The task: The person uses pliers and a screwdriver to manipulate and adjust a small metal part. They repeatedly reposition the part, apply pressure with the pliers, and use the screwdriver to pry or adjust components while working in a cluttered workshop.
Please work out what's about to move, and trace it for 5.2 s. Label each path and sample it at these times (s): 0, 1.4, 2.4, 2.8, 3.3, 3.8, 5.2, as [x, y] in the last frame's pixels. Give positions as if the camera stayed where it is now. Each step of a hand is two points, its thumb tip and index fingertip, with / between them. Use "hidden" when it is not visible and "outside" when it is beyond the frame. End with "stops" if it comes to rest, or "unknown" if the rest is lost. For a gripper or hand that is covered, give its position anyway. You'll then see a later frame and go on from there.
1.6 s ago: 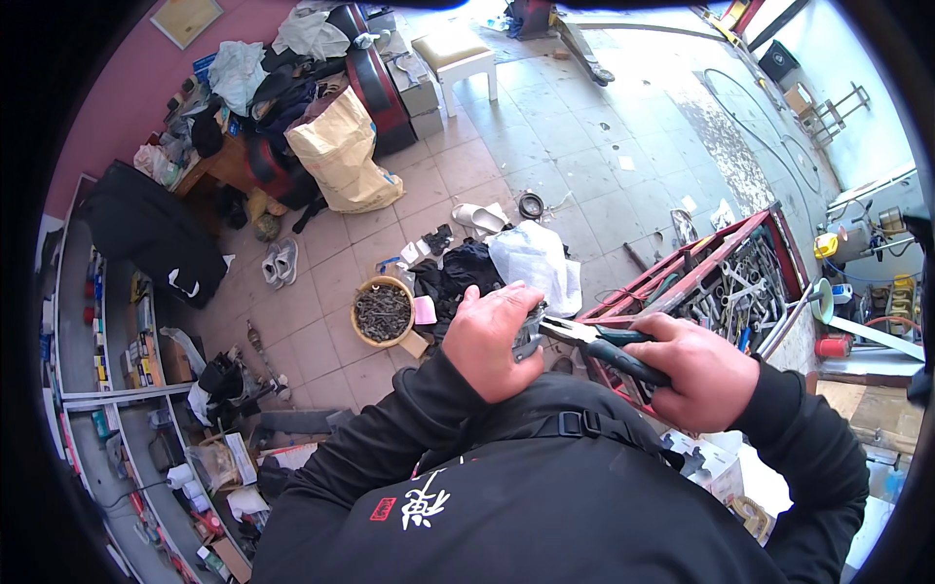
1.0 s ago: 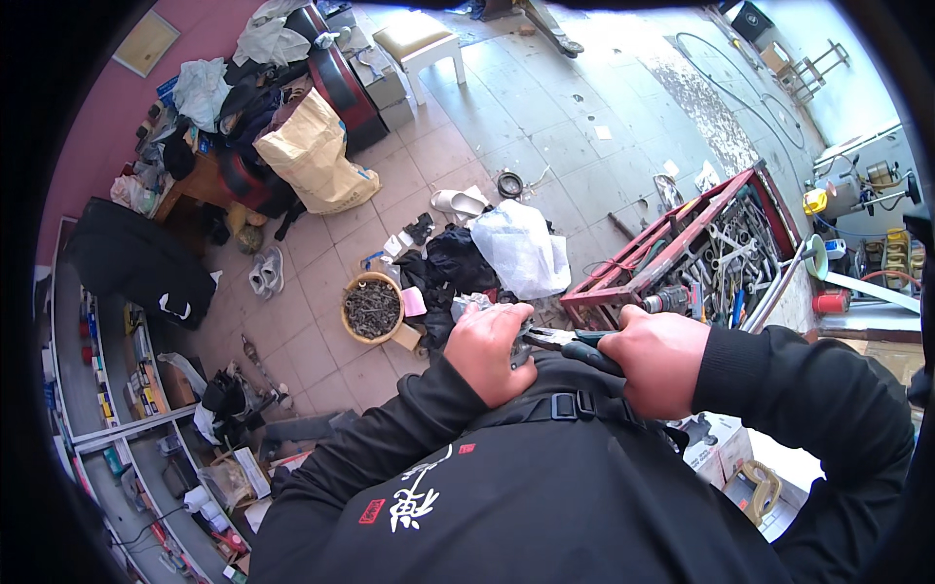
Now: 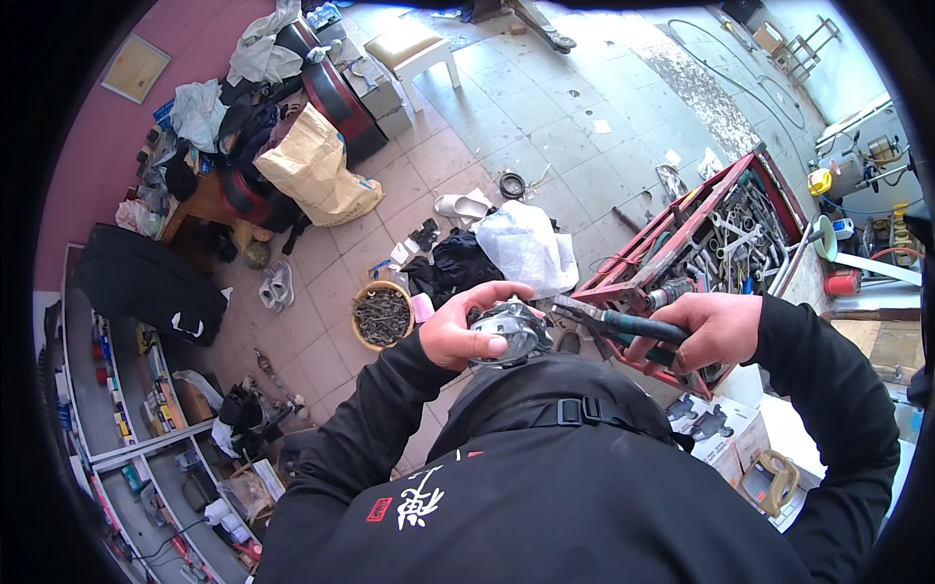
green-handled pliers: [614, 321] [589, 310] [636, 285] [575, 302] [554, 301] [559, 310] [578, 341]
small silver metal part: [511, 331] [517, 282] [506, 283] [505, 286] [504, 275] [500, 285] [515, 281]
left hand: [505, 347]/[532, 293] [457, 213]/[495, 213] [468, 239]/[490, 252] [467, 244]/[480, 265] [465, 243]/[476, 266] [428, 230]/[460, 260] [430, 202]/[470, 237]
right hand: [680, 369]/[635, 360] [642, 366]/[623, 364] [681, 335]/[648, 307] [614, 354]/[585, 334] [594, 343]/[573, 319] [606, 345]/[589, 293] [615, 426]/[586, 379]

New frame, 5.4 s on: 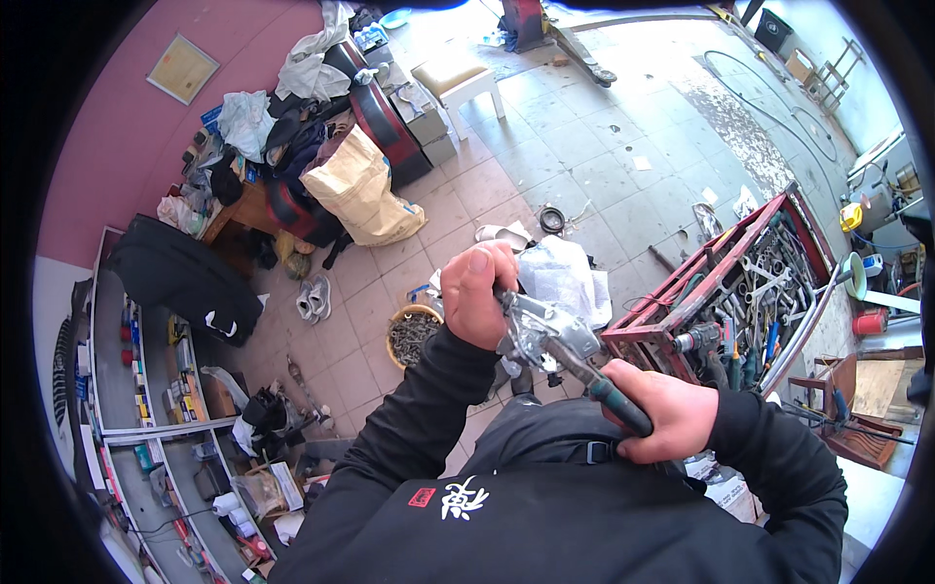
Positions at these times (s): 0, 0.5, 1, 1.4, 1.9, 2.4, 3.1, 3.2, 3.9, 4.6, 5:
green-handled pliers: [599, 385] [599, 375] [597, 384] [660, 350] hidden hidden hidden hidden hidden hidden hidden
small silver metal part: [544, 330] [543, 320] [542, 328] [468, 296] [542, 365] [559, 363] [551, 311] [541, 307] [529, 323] [520, 340] [533, 353]
green and yellow screwdriver: hidden hidden hidden [731, 357] [731, 357] [734, 357] [702, 357] [711, 352] [654, 332] [627, 380] [634, 401]
left hand: [477, 253]/[507, 289] [480, 241]/[500, 283] [480, 254]/[492, 290] [454, 236]/[457, 263] [530, 308]/[562, 341] [553, 381]/[581, 343] [558, 328]/[571, 285] [559, 330]/[552, 274] [558, 358]/[534, 276] [553, 380]/[520, 298] [563, 393]/[539, 312]
right hand: [627, 451]/[599, 394] [614, 427]/[600, 368] [616, 424]/[600, 392] [668, 390]/[673, 358] [750, 364]/[767, 351] [727, 364]/[739, 357] [746, 360]/[755, 329] [776, 366]/[782, 325] [751, 344]/[756, 300] [676, 417]/[695, 380] [680, 435]/[653, 404]

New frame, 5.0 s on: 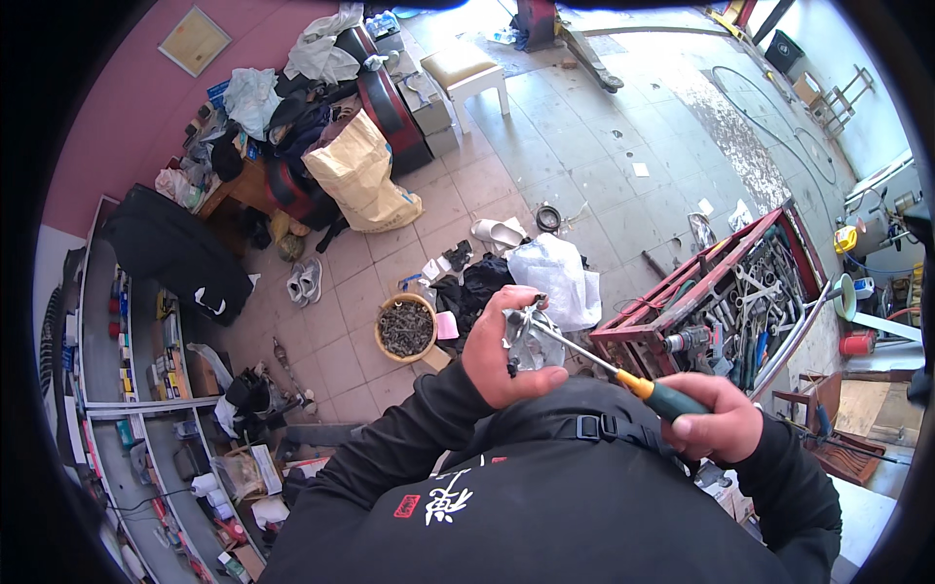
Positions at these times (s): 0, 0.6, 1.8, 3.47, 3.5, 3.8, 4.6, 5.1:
green-handled pliers: hidden hidden hidden [680, 341] [672, 342] [652, 352] [625, 366] [621, 364]
small silver metal part: [532, 337] [529, 333] [480, 334] [584, 318] [582, 321] [565, 340] [561, 363] [561, 352]
green and yellow screwdriver: [634, 383] [618, 377] [582, 333] hidden hidden hidden hidden hidden
left hand: [559, 378]/[540, 297] [557, 371]/[530, 301] [459, 335]/[506, 299] [600, 371]/[593, 288] [596, 376]/[592, 289] [573, 397]/[582, 308] [568, 400]/[565, 333] [557, 389]/[555, 326]
right hand: [675, 422]/[647, 394] [662, 419]/[646, 370] [613, 391]/[614, 342] [699, 385]/[692, 373] [689, 393]/[680, 376] [696, 380]/[680, 366] [665, 405]/[669, 385] [655, 401]/[657, 368]

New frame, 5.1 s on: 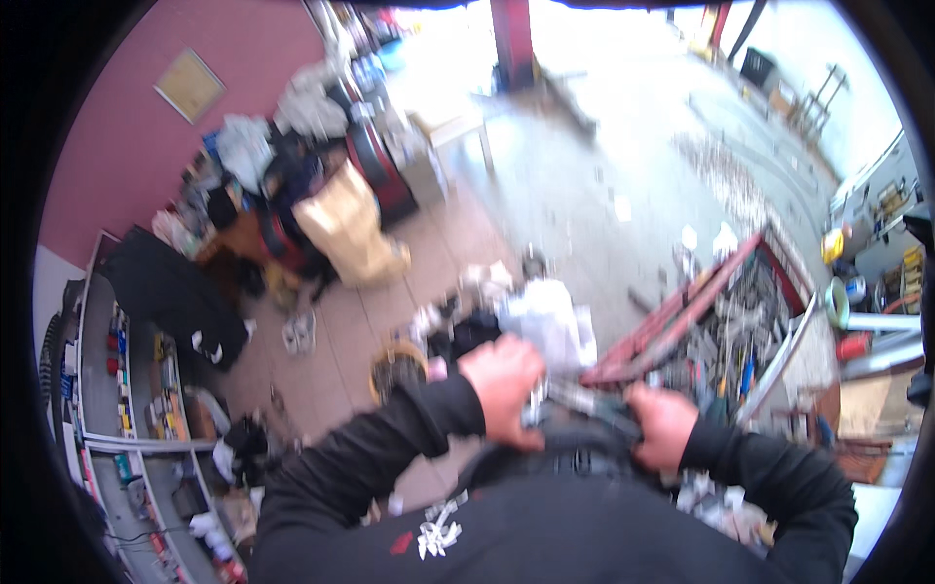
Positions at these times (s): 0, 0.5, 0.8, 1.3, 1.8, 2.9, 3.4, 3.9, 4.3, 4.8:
green-handled pliers: [596, 409] [602, 398] [601, 406] [594, 396] [593, 393] [579, 387] [577, 399] [593, 409] [607, 396] [592, 421]
small silver metal part: [536, 401] [547, 397] [547, 404] [541, 400] [539, 389] [521, 377] [521, 398] [527, 432] [520, 426] [519, 426]
left hand: [533, 436]/[529, 378] [541, 420]/[548, 360] [547, 428]/[544, 371] [536, 437]/[549, 373] [538, 419]/[529, 359] [524, 424]/[516, 357] [527, 438]/[534, 372] [528, 430]/[540, 387] [511, 410]/[530, 378] [512, 419]/[531, 387]
right hand: [631, 441]/[631, 410] [635, 429]/[640, 400] [629, 440]/[627, 405] [615, 427]/[619, 391] [613, 437]/[616, 404] [609, 434]/[595, 405] [611, 451]/[602, 421] [642, 451]/[637, 422] [638, 451]/[621, 414] [635, 462]/[606, 426]

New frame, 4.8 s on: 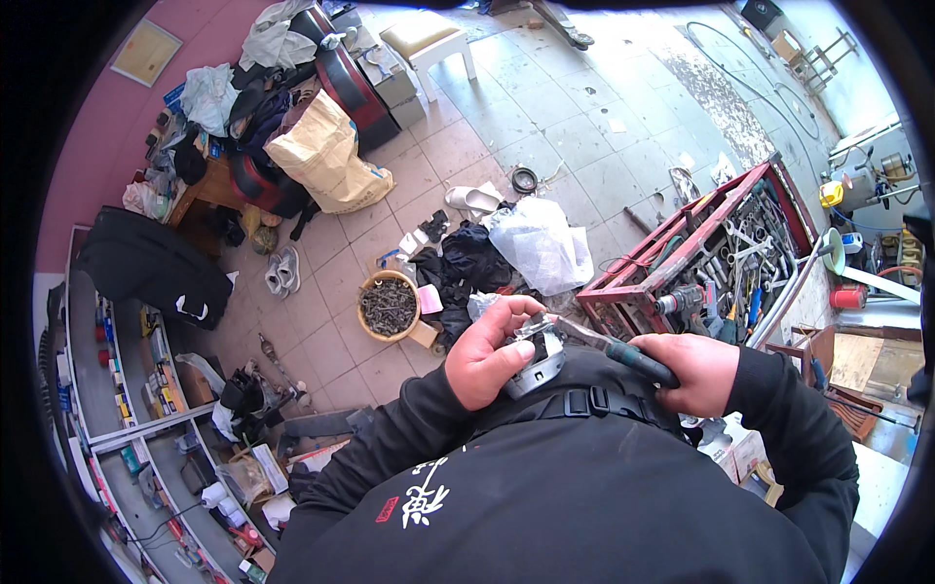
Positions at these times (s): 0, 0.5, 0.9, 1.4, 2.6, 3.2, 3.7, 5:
green-handled pliers: [614, 349] [605, 350] [607, 323] [574, 306] [595, 284] [606, 296] [592, 329] [605, 337]
small silver metal part: [533, 356] [526, 347] [500, 323] [477, 273] [552, 252] [563, 277] [544, 309] [547, 317]
left hand: [527, 348]/[544, 309] [544, 377]/[536, 307] [465, 289]/[509, 277] [423, 243]/[480, 237] [445, 347]/[479, 350] [558, 271]/[555, 250] [542, 323]/[554, 276] [535, 344]/[574, 284]
right hand: [662, 396]/[629, 354] [655, 395]/[626, 359] [647, 378]/[621, 335] [632, 338]/[601, 270] [619, 338]/[605, 306] [628, 355]/[620, 329] [625, 383]/[603, 342] [643, 322]/[624, 299]

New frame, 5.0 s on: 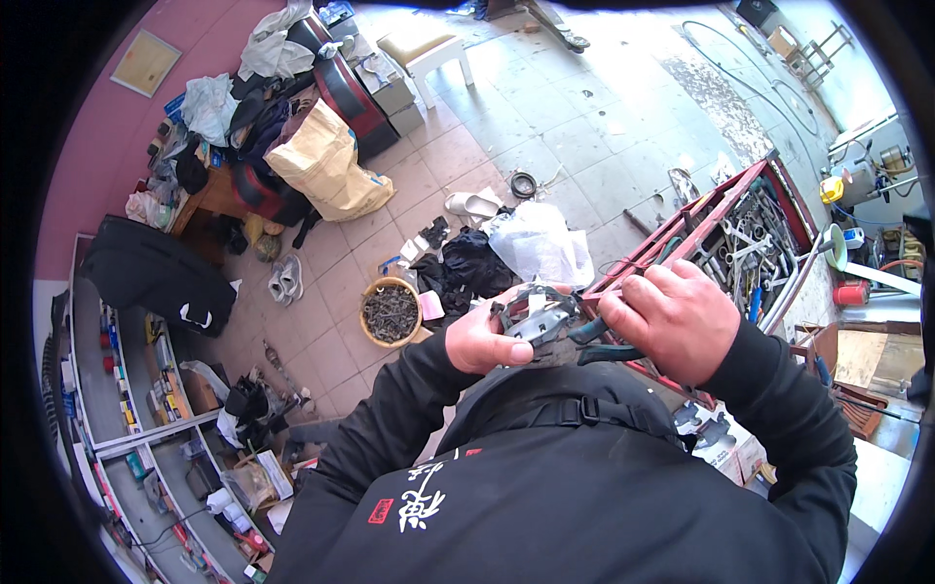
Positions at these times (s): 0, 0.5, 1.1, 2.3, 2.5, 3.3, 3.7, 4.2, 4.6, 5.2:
green-handled pliers: [596, 340] [580, 338] [600, 314] [601, 327] [597, 318] [596, 344] [599, 331] [601, 325] [603, 332] [593, 336]
small silver metal part: [538, 321] [521, 299] [488, 289] [513, 288] [513, 280] [499, 294] [493, 299] [498, 306] [502, 315] [509, 316]
left hand: [524, 349]/[565, 288] [505, 337]/[539, 261] [517, 346]/[501, 233] [514, 343]/[535, 240] [523, 339]/[530, 234] [515, 346]/[517, 251] [512, 351]/[502, 254] [513, 356]/[509, 274] [518, 355]/[516, 270] [525, 352]/[529, 273]
right hand: [634, 325]/[614, 302] [641, 328]/[617, 289] [633, 386]/[597, 321] [633, 390]/[598, 370] [632, 387]/[595, 369] [624, 403]/[604, 374] [629, 403]/[602, 362] [645, 375]/[613, 303] [643, 381]/[612, 313] [634, 388]/[607, 319]

